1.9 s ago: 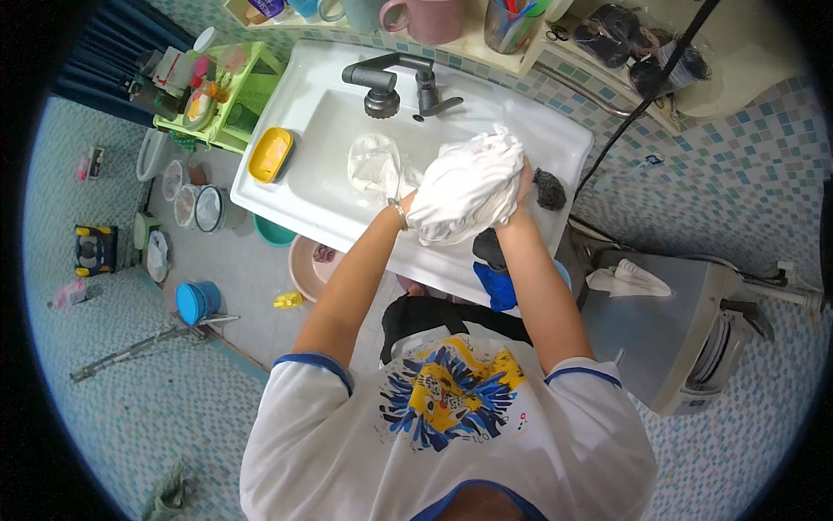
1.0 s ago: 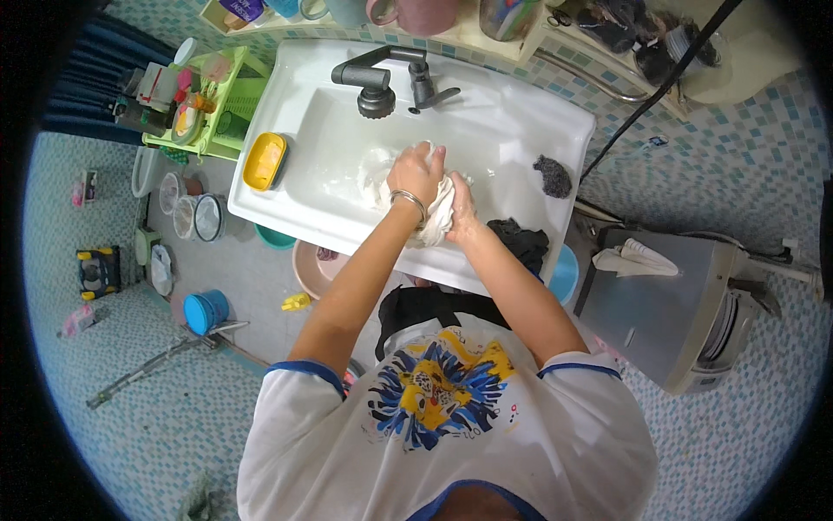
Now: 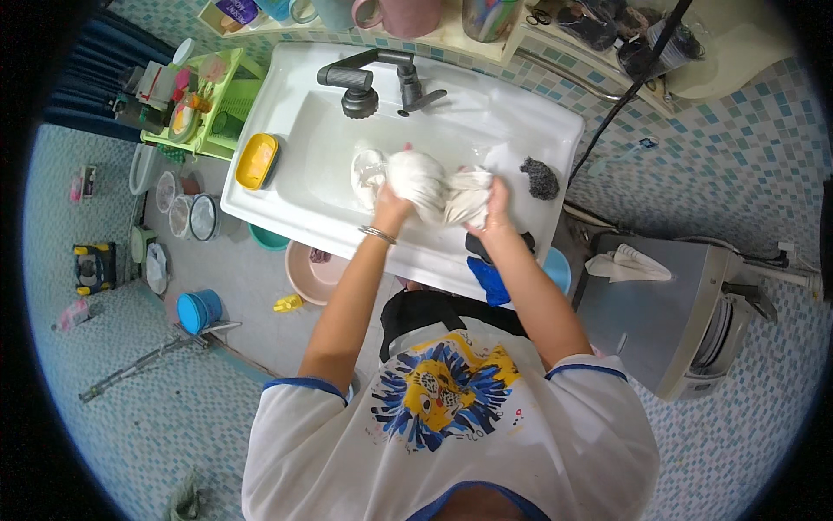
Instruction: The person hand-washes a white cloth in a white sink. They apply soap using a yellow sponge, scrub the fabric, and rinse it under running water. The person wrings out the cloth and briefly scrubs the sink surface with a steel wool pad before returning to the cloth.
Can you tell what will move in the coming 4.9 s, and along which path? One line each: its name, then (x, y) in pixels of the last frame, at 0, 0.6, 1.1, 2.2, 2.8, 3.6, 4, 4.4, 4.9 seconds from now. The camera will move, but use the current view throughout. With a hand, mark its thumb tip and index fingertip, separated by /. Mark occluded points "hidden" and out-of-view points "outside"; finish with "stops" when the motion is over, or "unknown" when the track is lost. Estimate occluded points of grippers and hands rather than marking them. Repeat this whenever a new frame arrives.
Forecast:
left hand: (429, 193)/(420, 161) (475, 181)/(444, 160) (442, 168)/(431, 161) (449, 177)/(433, 157) (453, 167)/(438, 169) (437, 193)/(439, 168) (467, 194)/(451, 164) (421, 150)/(407, 149) (429, 189)/(429, 174)
right hand: (489, 166)/(461, 162) (471, 166)/(443, 166) (469, 171)/(438, 167) (451, 163)/(432, 166) (451, 159)/(428, 163) (468, 158)/(438, 154) (466, 151)/(433, 150) (438, 170)/(431, 172) (449, 157)/(432, 169)

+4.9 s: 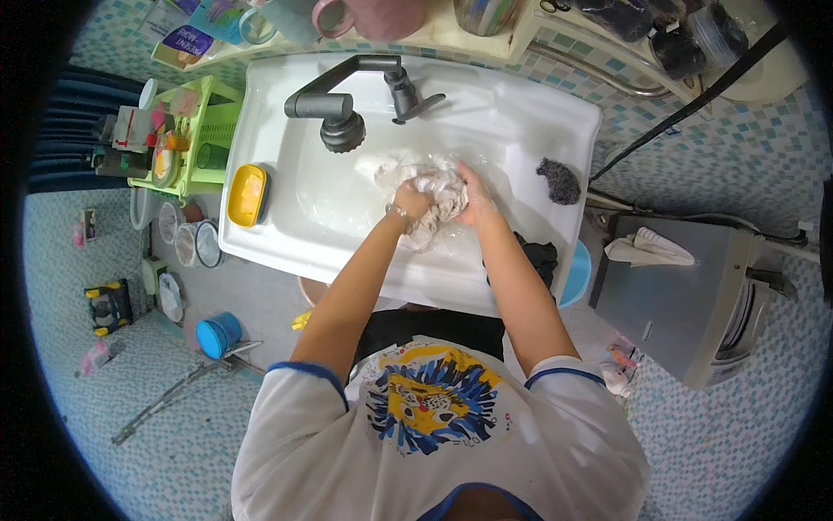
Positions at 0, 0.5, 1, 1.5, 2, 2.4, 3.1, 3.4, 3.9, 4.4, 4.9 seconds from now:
white cloth: (432, 193) (438, 184) (423, 199) (415, 195) (432, 186) (430, 200) (431, 189) (433, 199) (405, 183) (439, 194) (424, 189)
left hand: (438, 201)/(436, 182) (468, 198)/(459, 172) (430, 158)/(422, 154) (419, 213)/(407, 195) (459, 191)/(448, 169) (417, 176)/(430, 175) (470, 206)/(459, 190) (429, 185)/(413, 167) (442, 193)/(427, 186) (425, 152)/(418, 145) (420, 189)/(408, 154)
right hand: (455, 164)/(438, 177) (459, 167)/(434, 166) (445, 182)/(429, 184) (442, 213)/(445, 188) (449, 188)/(430, 182) (468, 173)/(440, 177) (470, 179)/(444, 175) (462, 179)/(457, 180) (448, 179)/(433, 182) (472, 172)/(489, 167) (434, 189)/(453, 172)

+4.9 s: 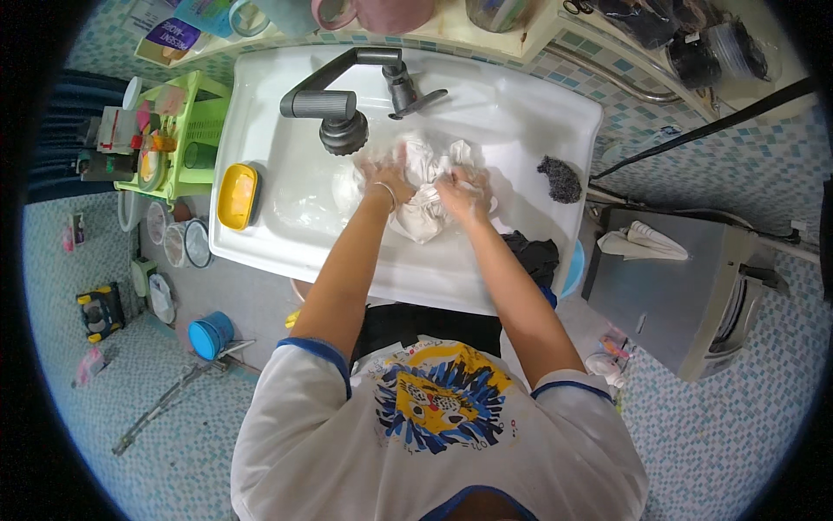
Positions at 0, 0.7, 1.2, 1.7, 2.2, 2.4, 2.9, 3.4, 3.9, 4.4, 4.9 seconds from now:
white cloth: (419, 186) (427, 193) (402, 176) (416, 182) (409, 183) (403, 188) (422, 179) (412, 187) (409, 174) (432, 179) (400, 183)
left hand: (414, 185)/(402, 149) (414, 155)/(399, 161) (397, 215)/(383, 174) (457, 217)/(450, 198) (379, 194)/(365, 165) (393, 217)/(376, 173) (463, 242)/(457, 214) (378, 199)/(372, 170) (387, 187)/(377, 174) (468, 225)/(455, 198) (383, 212)/(373, 168)
right hand: (430, 187)/(449, 168) (446, 164)/(429, 166) (428, 184)/(439, 158) (442, 155)/(415, 160) (439, 177)/(441, 173) (437, 189)/(448, 169) (449, 164)/(423, 147) (439, 178)/(447, 176) (423, 203)/(425, 167) (457, 156)/(427, 161) (414, 224)/(423, 163)

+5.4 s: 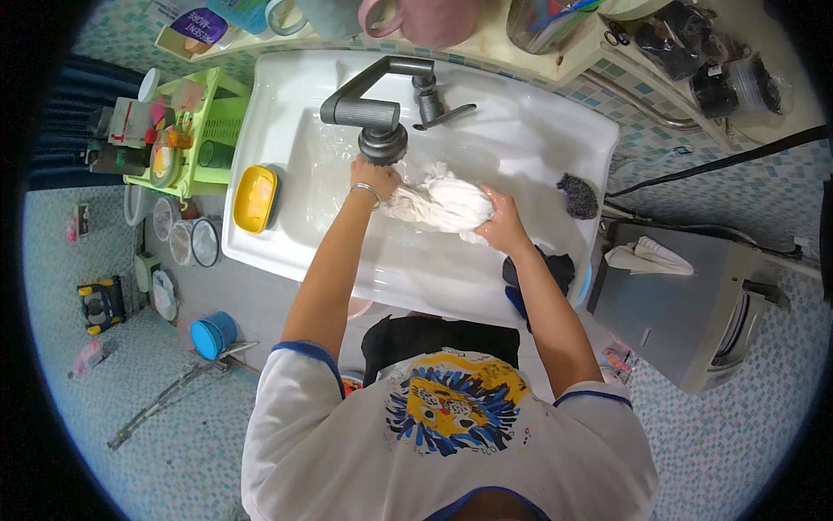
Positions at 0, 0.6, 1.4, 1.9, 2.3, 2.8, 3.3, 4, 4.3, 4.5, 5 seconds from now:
white cloth: (440, 203) (438, 207) (445, 196) (436, 196) (429, 190) (394, 212) (434, 201) (413, 226) (419, 217) (434, 212) (464, 211)
left hand: (390, 175)/(385, 162) (416, 202)/(402, 194) (376, 208)/(364, 203) (399, 237)/(405, 188) (379, 203)/(363, 184) (370, 182)/(400, 179) (389, 193)/(421, 176) (356, 205)/(399, 187) (361, 189)/(422, 176) (397, 202)/(425, 195) (428, 186)/(429, 170)
right hand: (470, 222)/(468, 189) (468, 223)/(469, 203) (500, 176)/(499, 159) (472, 196)/(470, 179) (461, 200)/(465, 182) (422, 209)/(399, 183) (469, 163)/(435, 172) (447, 195)/(419, 176) (467, 174)/(440, 161) (459, 167)/(449, 159) (502, 173)/(466, 173)

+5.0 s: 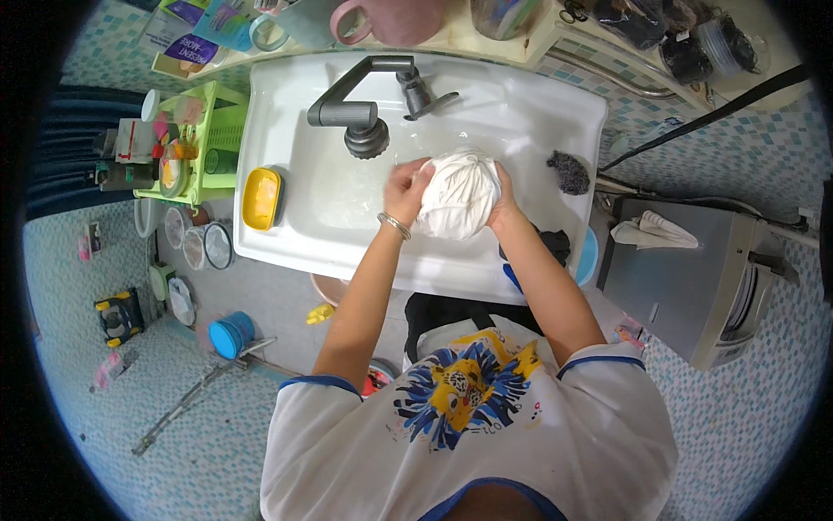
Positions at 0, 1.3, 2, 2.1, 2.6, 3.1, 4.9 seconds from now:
white cloth: (458, 194) (424, 185) (410, 186) (413, 195) (425, 194) (429, 199) (391, 205)
steel wool pad: (569, 173) (569, 173) (569, 173) (569, 173) (569, 173) (569, 173) (511, 122)
left hand: (422, 173)/(422, 159) (384, 164)/(443, 170) (370, 166)/(398, 146) (373, 166)/(403, 149) (411, 198)/(399, 178) (426, 211)/(418, 193) (408, 185)/(397, 171)
right hand: (492, 155)/(458, 158) (452, 171)/(445, 167) (445, 179)/(422, 138) (459, 211)/(426, 150) (454, 144)/(419, 152) (431, 160)/(407, 173) (504, 129)/(504, 123)

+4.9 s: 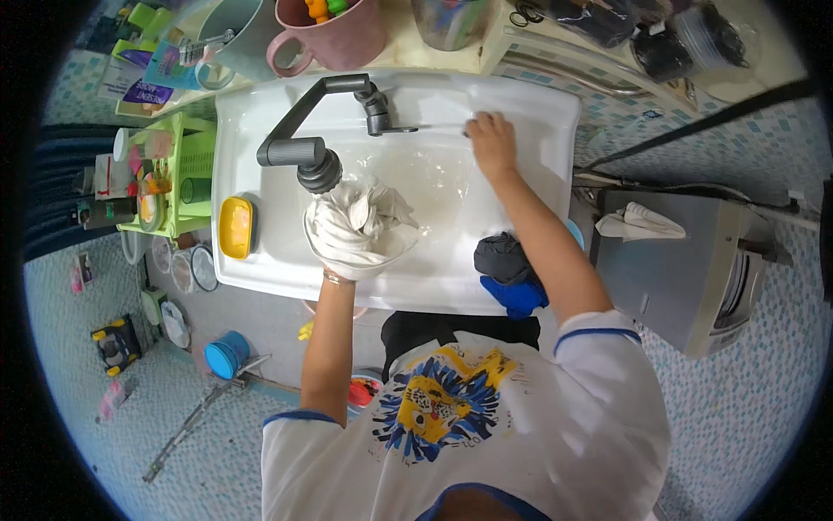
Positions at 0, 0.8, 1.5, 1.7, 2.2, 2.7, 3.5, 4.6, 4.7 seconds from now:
white cloth: (359, 228) (367, 243) (368, 245) (369, 246) (368, 250) (358, 219) (357, 241) (346, 245) (349, 247)
steel wool pad: (479, 128) (509, 131) (457, 119) (507, 132) (428, 125) (532, 160) (539, 172) stops
left hand: (375, 206)/(362, 193) (326, 226)/(353, 202) unknown
right hand: (473, 135)/(472, 130) (502, 133)/(504, 134) (449, 124)/(450, 123) (499, 133)/(502, 132) (422, 131)/(421, 130) (519, 169)/(527, 152) (387, 171)/(385, 137) (435, 129)/(448, 105) (419, 128)/(435, 100)

